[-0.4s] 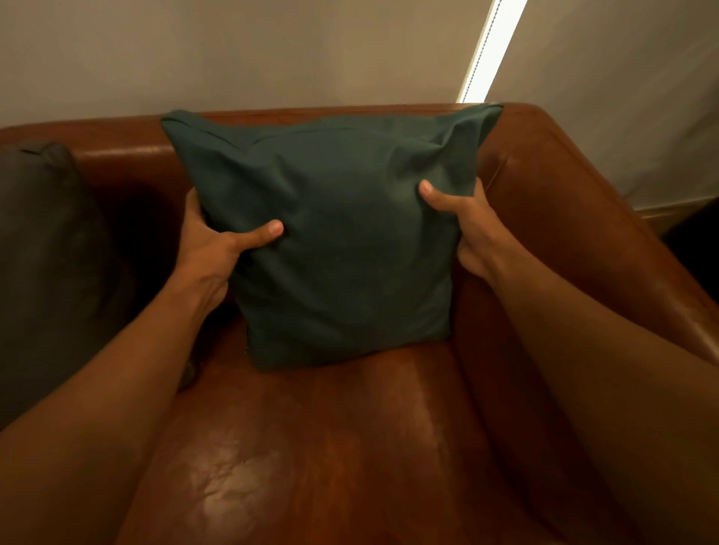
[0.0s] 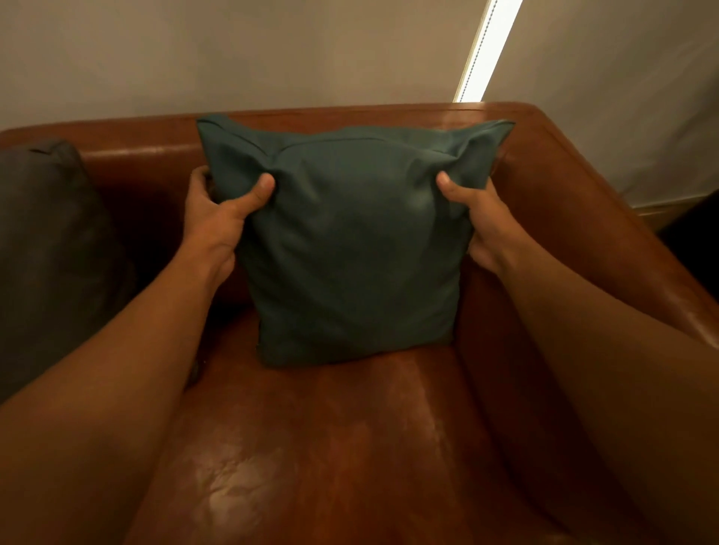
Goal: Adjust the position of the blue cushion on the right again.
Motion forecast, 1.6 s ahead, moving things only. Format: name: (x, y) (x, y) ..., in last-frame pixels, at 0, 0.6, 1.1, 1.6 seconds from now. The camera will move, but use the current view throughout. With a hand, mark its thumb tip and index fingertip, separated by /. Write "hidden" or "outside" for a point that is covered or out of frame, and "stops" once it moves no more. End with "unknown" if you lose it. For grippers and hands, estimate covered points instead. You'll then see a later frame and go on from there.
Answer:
left hand: (276, 179)/(236, 168) (203, 132)/(200, 144) (328, 275)/(263, 184) (330, 289)/(299, 191)
right hand: (432, 182)/(440, 165) (451, 155)/(453, 165) (398, 209)/(458, 162) (354, 264)/(395, 185)

